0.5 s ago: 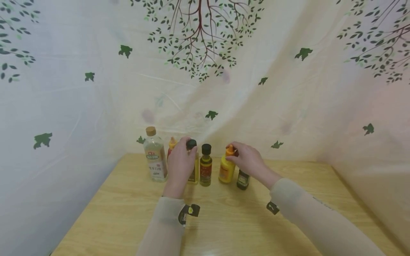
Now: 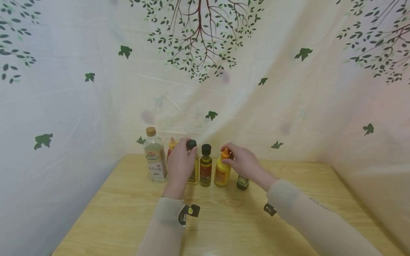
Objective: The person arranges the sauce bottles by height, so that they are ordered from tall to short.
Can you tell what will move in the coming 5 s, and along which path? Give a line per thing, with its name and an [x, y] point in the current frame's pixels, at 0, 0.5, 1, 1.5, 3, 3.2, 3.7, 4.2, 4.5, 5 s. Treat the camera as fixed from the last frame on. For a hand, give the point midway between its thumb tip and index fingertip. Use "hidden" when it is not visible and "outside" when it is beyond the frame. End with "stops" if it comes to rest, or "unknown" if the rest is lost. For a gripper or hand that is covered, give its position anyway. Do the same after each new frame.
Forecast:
right hand: [222, 156] [219, 158] [218, 157] [220, 153] [239, 154] [240, 155] [242, 158] [243, 160] stops

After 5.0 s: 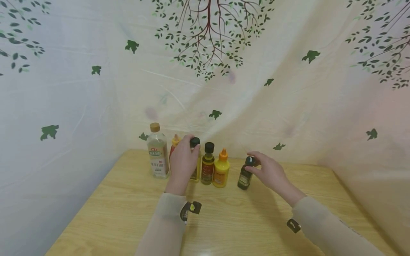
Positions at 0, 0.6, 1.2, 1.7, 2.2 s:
small dark bottle with black cap: [246, 174] [245, 172] [240, 171] stops
right hand: [248, 161] [247, 160] [241, 159] stops

